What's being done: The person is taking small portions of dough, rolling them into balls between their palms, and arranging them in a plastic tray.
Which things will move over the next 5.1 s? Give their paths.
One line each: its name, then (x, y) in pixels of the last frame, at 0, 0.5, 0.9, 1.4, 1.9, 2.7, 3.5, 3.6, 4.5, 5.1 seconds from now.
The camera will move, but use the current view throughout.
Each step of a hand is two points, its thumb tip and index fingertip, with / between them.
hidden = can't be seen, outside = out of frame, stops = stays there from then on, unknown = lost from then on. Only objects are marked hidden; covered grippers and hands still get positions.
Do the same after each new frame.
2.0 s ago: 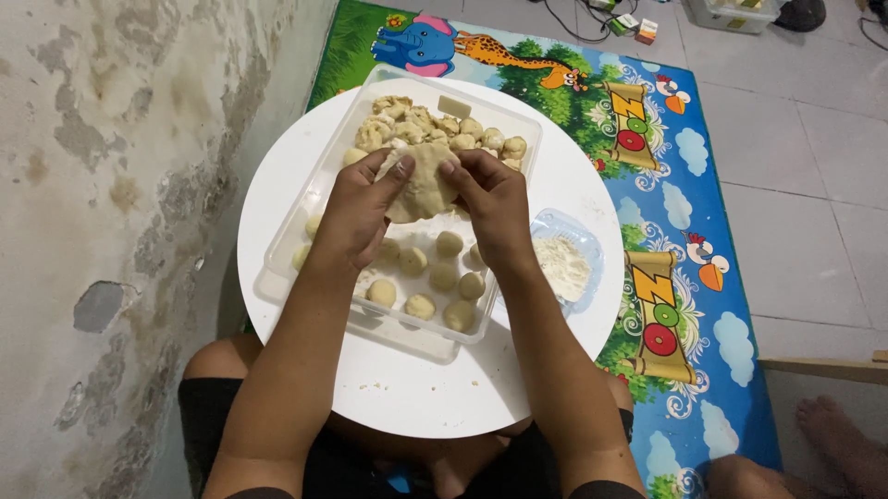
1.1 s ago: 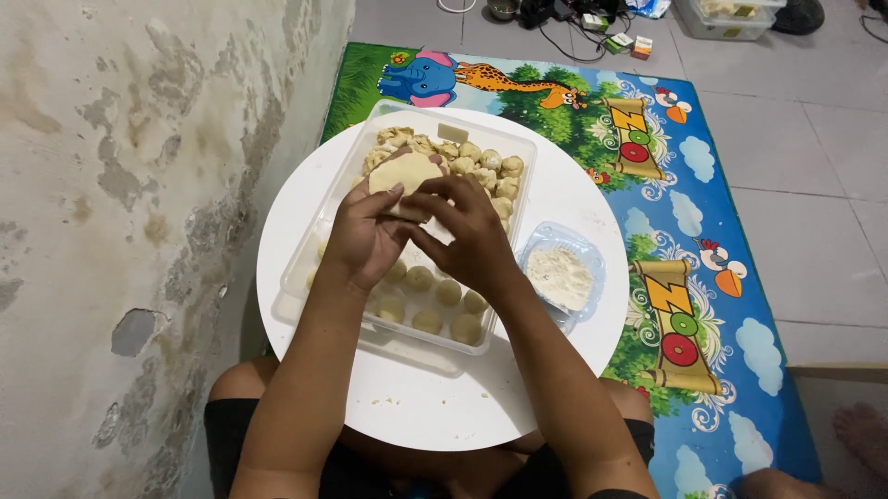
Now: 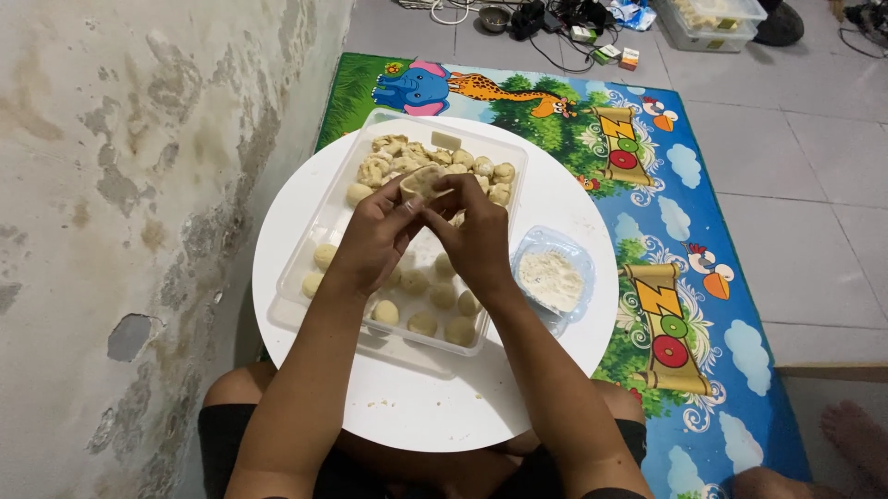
pale dough piece: (423, 186) (409, 184) (425, 192) (409, 186) (426, 197) (407, 186) (411, 200) (402, 198) (408, 202) (400, 195)
left hand: (416, 198)/(424, 176) (387, 189)/(398, 170) (406, 196)/(422, 176) (387, 191)/(394, 169) (405, 195)/(431, 178) (380, 186)/(392, 173) (398, 206)/(409, 181) (386, 201)/(395, 179) (406, 204)/(418, 174) (387, 190)/(402, 172)
right hand: (418, 210)/(435, 191) (410, 209)/(406, 211) (411, 207)/(440, 202) (395, 234)/(399, 211) (411, 209)/(444, 198) (405, 208)/(400, 200) (419, 196)/(447, 183) (403, 211)/(422, 185) (411, 202)/(443, 190) (405, 211)/(400, 203)

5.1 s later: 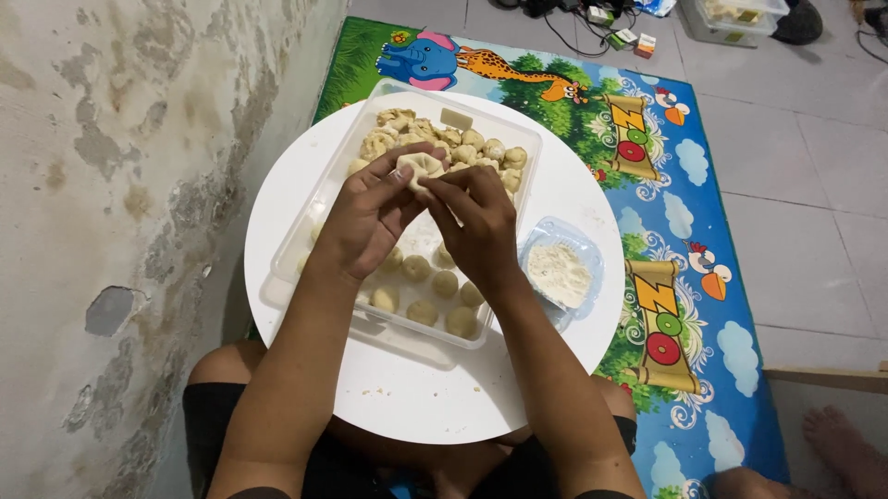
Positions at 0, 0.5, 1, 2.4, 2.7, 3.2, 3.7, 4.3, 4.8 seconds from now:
pale dough piece: (420, 172) (426, 179) (421, 176) (406, 186) (414, 190) (421, 186) (403, 185) (419, 177) (403, 180)
left hand: (407, 166)/(423, 147) (425, 183)/(433, 153) (421, 181)/(433, 154) (407, 189)/(422, 141) (406, 174)/(440, 160) (420, 183)/(439, 162) (380, 154)/(414, 147) (413, 173)/(433, 154) (395, 167)/(416, 155)
right hand: (425, 190)/(420, 181) (428, 181)/(456, 170) (426, 199)/(433, 192) (407, 213)/(407, 179) (408, 210)/(416, 204) (416, 197)/(454, 185) (416, 196)/(411, 181) (414, 195)/(440, 183) (407, 209)/(410, 179)

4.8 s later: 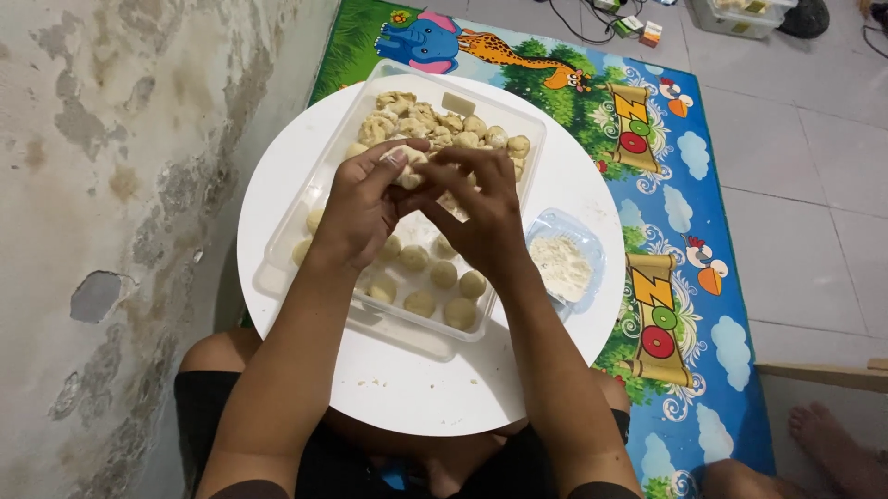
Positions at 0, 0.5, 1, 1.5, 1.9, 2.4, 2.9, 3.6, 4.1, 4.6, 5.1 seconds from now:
pale dough piece: (408, 166) (421, 177) (406, 172) (414, 172) (410, 169) (420, 173) (411, 167) (404, 180) (420, 190) (392, 180) (399, 183)
left hand: (399, 153)/(421, 140) (419, 171)/(439, 161) (403, 165)/(422, 147) (399, 150)/(424, 142) (410, 158)/(428, 152) (408, 156)/(431, 146) (400, 146)/(430, 133) (400, 155)/(427, 155) (417, 172)/(442, 180) (389, 152)/(406, 168) (371, 133)/(420, 145)
right hand: (411, 197)/(416, 166) (414, 191)/(442, 177) (418, 193)/(438, 151) (413, 186)/(412, 174) (411, 186)/(413, 181) (432, 170)/(455, 162) (418, 184)/(417, 175) (415, 194)/(417, 166) (420, 192)/(441, 193) (437, 177)/(458, 167) (398, 202)/(402, 170)

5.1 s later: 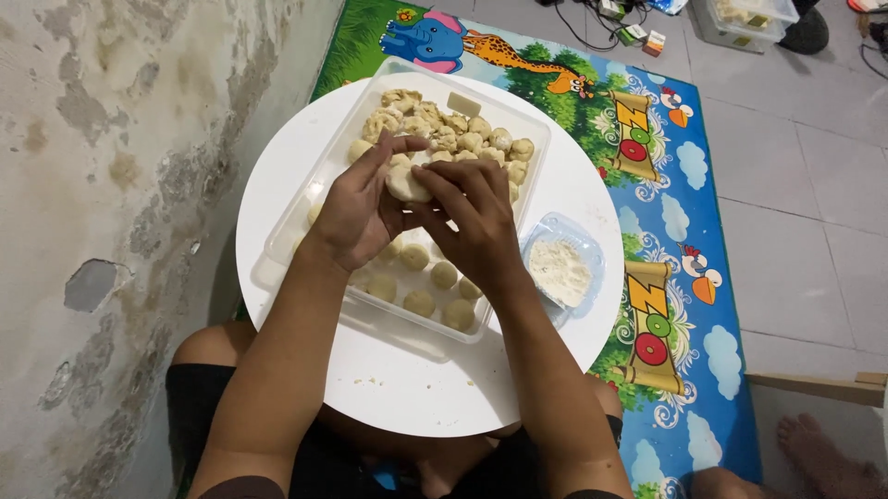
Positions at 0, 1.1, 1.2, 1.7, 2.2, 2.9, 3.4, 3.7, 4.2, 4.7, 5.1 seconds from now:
pale dough piece: (407, 180) (420, 173) (423, 174) (411, 181) (401, 186) (412, 176) (416, 185) (414, 179) (383, 193) (383, 201) (391, 206)
left hand: (381, 129)/(429, 142) (415, 154)/(437, 161) (421, 153)/(445, 161) (412, 159)/(428, 163) (403, 153)/(427, 166) (401, 145)/(433, 156) (414, 152)/(436, 168) (382, 134)/(454, 167) (367, 134)/(392, 157) (375, 136)/(413, 135) (351, 131)/(437, 134)
right hand: (405, 199)/(411, 167) (423, 183)/(423, 181) (421, 187)/(427, 184) (421, 185)/(442, 172) (405, 192)/(402, 183) (425, 182)/(425, 176) (422, 180)/(439, 175) (421, 185)/(417, 168) (438, 173)/(435, 157) (422, 200)/(417, 171) (391, 224)/(389, 191)

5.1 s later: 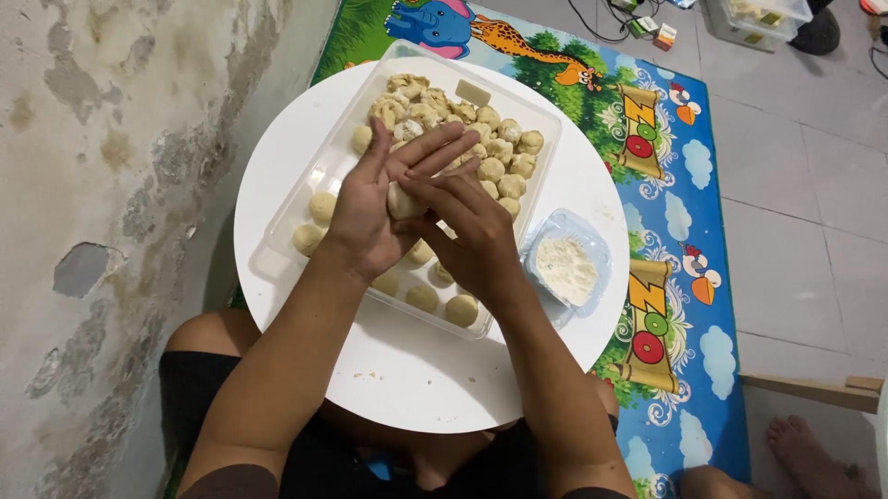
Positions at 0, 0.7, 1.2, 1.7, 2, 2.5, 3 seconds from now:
pale dough piece: (404, 200) (361, 171) (405, 144) (416, 156) (423, 164) (462, 170) (497, 175)
left hand: (368, 119)/(455, 126) (345, 111)/(352, 187) (387, 76)/(420, 140) (380, 94)/(368, 165) (373, 96)/(442, 83) (305, 79)/(378, 86) (396, 98)/(437, 133)
right hand: (403, 218)/(403, 184) (539, 186)/(520, 153) (532, 189)/(513, 156) (493, 141)/(458, 126) (433, 164)/(445, 83) (554, 119)/(498, 169) (542, 129)/(500, 158)

